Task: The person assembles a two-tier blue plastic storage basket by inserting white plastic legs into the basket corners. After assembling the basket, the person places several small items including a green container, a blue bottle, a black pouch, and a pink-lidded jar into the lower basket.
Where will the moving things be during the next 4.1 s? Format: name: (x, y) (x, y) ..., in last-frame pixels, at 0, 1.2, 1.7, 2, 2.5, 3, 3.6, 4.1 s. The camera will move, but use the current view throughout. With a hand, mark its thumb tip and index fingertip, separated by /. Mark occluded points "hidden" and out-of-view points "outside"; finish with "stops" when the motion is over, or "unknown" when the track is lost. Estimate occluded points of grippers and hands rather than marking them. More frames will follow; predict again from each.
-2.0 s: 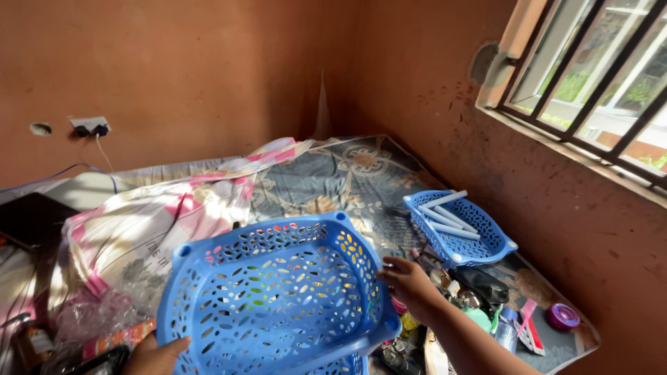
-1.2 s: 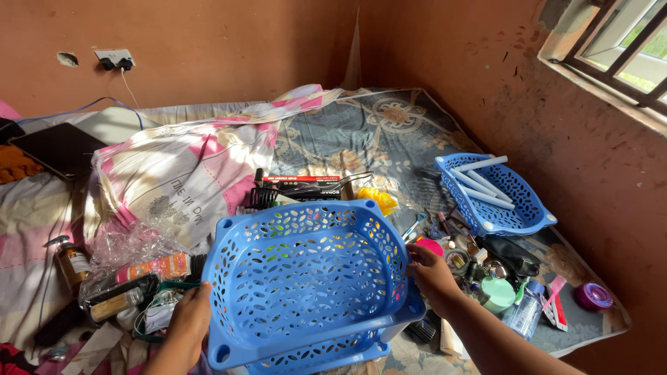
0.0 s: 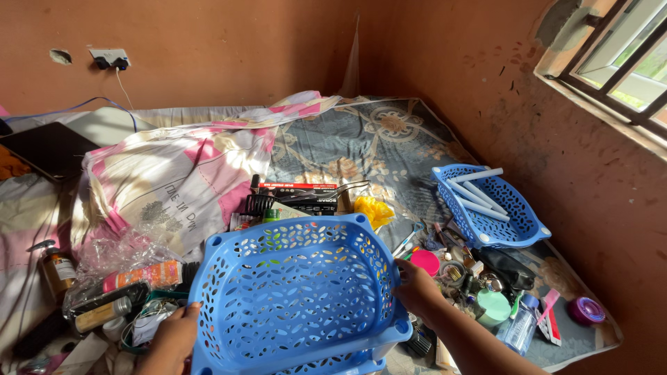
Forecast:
left hand: (197, 301)/(201, 309) (197, 308)/(189, 320) (218, 318)/(191, 281) (225, 326)/(196, 285) (221, 312)/(197, 303) stops
right hand: (392, 292)/(393, 262) (382, 316)/(390, 321) (396, 320)/(403, 317) (395, 311)/(410, 270) (394, 307)/(412, 279) (392, 306)/(409, 292) (391, 306)/(411, 288) (394, 305)/(414, 286)

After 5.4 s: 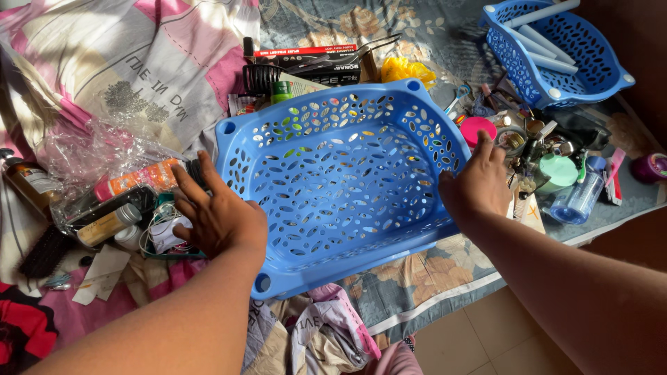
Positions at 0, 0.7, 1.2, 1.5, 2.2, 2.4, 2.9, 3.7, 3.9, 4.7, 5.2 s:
blue perforated basket with open corner sockets: (339, 187) (342, 182) (356, 183) (382, 168) (418, 124) (425, 123) (430, 121) hidden hidden hidden hidden
blue perforated basket with white corner caps: (555, 54) (555, 54) (555, 54) (555, 54) (543, 49) (537, 55) (553, 43) (526, 21) (450, 26) outside outside
white plastic leg tube: (551, 64) (551, 64) (551, 64) (551, 64) (551, 64) (551, 64) (551, 64) (551, 64) (551, 64) (551, 64) (326, 32)
left hand: (248, 204)/(201, 154) (259, 211)/(215, 156) (247, 214)/(201, 156) (308, 151)/(260, 107) (405, 99)/(396, 100) (408, 96)/(397, 97) (412, 94)/(397, 97) outside outside outside outside
right hand: (445, 175)/(484, 132) (442, 178)/(473, 120) (434, 180)/(461, 126) (428, 179)/(461, 127) (586, 90)/(594, 100) (562, 97)/(552, 103) (574, 106)/(574, 100) outside (642, 73)/(624, 60) (411, 38)/outside outside

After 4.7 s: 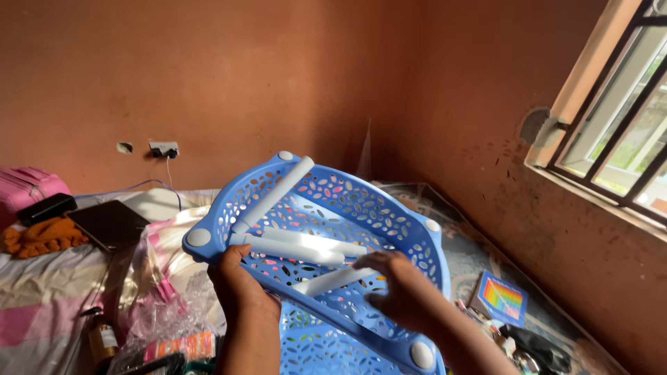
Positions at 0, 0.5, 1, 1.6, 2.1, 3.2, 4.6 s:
blue perforated basket with white corner caps: (323, 255) (311, 218) (281, 185) (282, 182) (272, 189) (291, 203) (289, 206)
white plastic leg tube: (333, 279) (340, 264) (458, 222) (392, 250) (394, 264) (403, 267) (404, 272)
left hand: (243, 247)/(235, 238) (233, 216)/(222, 214) (207, 211)/(209, 199) (207, 211)/(207, 201) (204, 213)/(206, 198) (217, 206)/(220, 205) (223, 213)/(201, 238)
right hand: (369, 300)/(355, 264) (370, 272)/(351, 247) (470, 221)/(451, 221) (398, 242)/(371, 256) (384, 293)/(381, 280) (394, 293)/(385, 269) (393, 293)/(390, 260)

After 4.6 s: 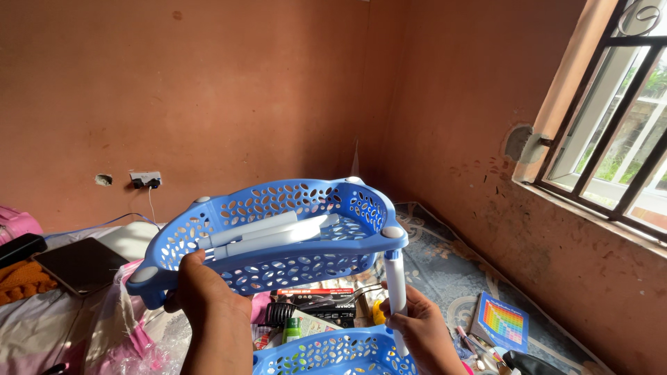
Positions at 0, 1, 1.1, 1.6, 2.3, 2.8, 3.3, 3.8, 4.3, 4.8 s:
blue perforated basket with white corner caps: (273, 237) (296, 221) (300, 217) (312, 210) (299, 208) (347, 219) (251, 212) (249, 235) (255, 241) (281, 249)
white plastic leg tube: (397, 300) (389, 317) (398, 314) (392, 319) hidden hidden (291, 321) (265, 345) (252, 351) (259, 353)
white plastic leg tube: (248, 229) (248, 229) (248, 229) (248, 229) (248, 229) (337, 236) (483, 165) (374, 229) (381, 233) (387, 252)
left hand: (202, 250)/(180, 278) (234, 238)/(202, 250) (236, 242)/(208, 248) (280, 226)/(242, 230) (278, 260)/(266, 233) (303, 278)/(295, 246) (208, 260)/(218, 251) (192, 272)/(207, 261) (202, 273)/(211, 263) (216, 276)/(228, 276)
right hand: (387, 323)/(382, 287) (400, 276)/(393, 268) (406, 272)/(396, 272) (393, 290)/(405, 259) (443, 248)/(427, 246) (334, 253)/(350, 218) (494, 162)/(492, 160) (385, 223)/(374, 228) (392, 219)/(375, 225) (390, 244)/(377, 245)

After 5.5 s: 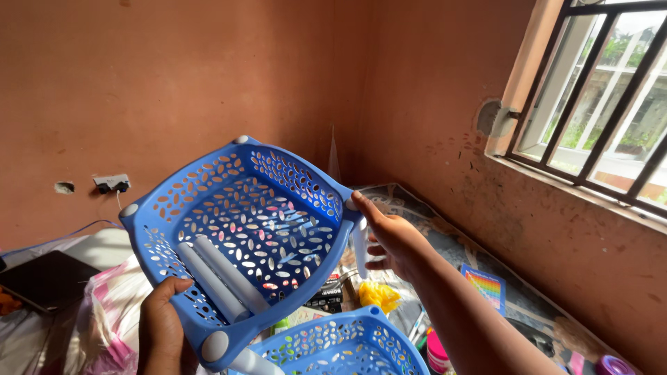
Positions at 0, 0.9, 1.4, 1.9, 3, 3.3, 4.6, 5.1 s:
blue perforated basket with white corner caps: (245, 245) (241, 268) (258, 281) (284, 306) (325, 251) (356, 257) (304, 229) (322, 266)
white plastic leg tube: (256, 365) outside outside outside hidden hidden hidden hidden
white plastic leg tube: (360, 246) (370, 281) (377, 304) (408, 350) hidden hidden hidden hidden
white plastic leg tube: (231, 274) (231, 274) (231, 274) (231, 274) (231, 274) (307, 265) (352, 293) (370, 288)
left hand: (186, 281)/(196, 272) (190, 332)/(192, 313) (186, 322)/(203, 322) (211, 338)/(217, 349) (281, 317)/(273, 289) (306, 332)/(285, 289) (419, 225)/(376, 201) (402, 282)/(418, 253)
right hand: (357, 197)/(359, 225) (354, 238)/(354, 253) (377, 274)/(368, 258) (383, 306)/(384, 306) (323, 275)/(315, 257) (304, 315)/(317, 270) (296, 335)/(302, 316) (328, 328)/(323, 318)

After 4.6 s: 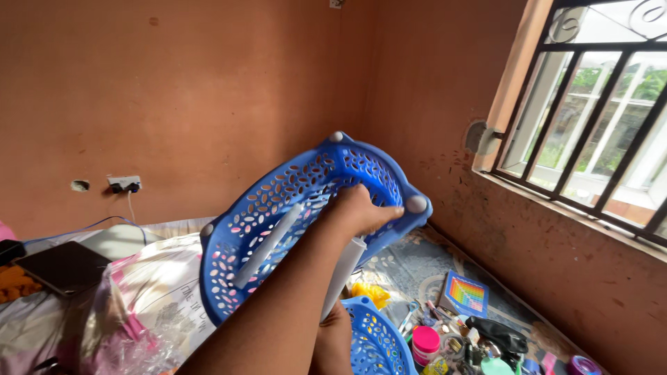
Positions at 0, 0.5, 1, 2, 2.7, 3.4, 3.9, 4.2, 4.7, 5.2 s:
blue perforated basket with white corner caps: (302, 219) (317, 249) (306, 216) (308, 227) (338, 203) (339, 215) (331, 231) (345, 268) (308, 260) (312, 265)
white plastic leg tube: hidden hidden (224, 268) (225, 293) (258, 198) hidden hidden hidden hidden hidden
white plastic leg tube: (342, 276) (360, 272) (382, 268) (390, 277) (332, 306) (293, 314) (266, 312) (269, 349) (323, 352) (357, 365)
white plastic leg tube: (268, 246) (268, 246) (268, 246) (268, 246) (268, 246) (353, 177) (431, 221) (426, 245) (398, 284) (368, 325)
left hand: (399, 216)/(365, 198) (383, 261)/(397, 240) (352, 231)/(358, 219) (352, 253)/(357, 246) (323, 267)/(325, 269) (288, 282)/(293, 284) (251, 259)/(265, 257) (293, 322)/(326, 260) (334, 275)/(337, 264) (350, 293)/(351, 283)
right hand: (293, 306)/(299, 292) (320, 304)/(316, 296) (360, 277)/(366, 280) (371, 301)/(375, 309) (388, 196)/(388, 189) (355, 202)/(369, 190) (404, 253)/(403, 251) (390, 263)/(390, 265) (376, 289)/(381, 294) (364, 351)/(367, 346)

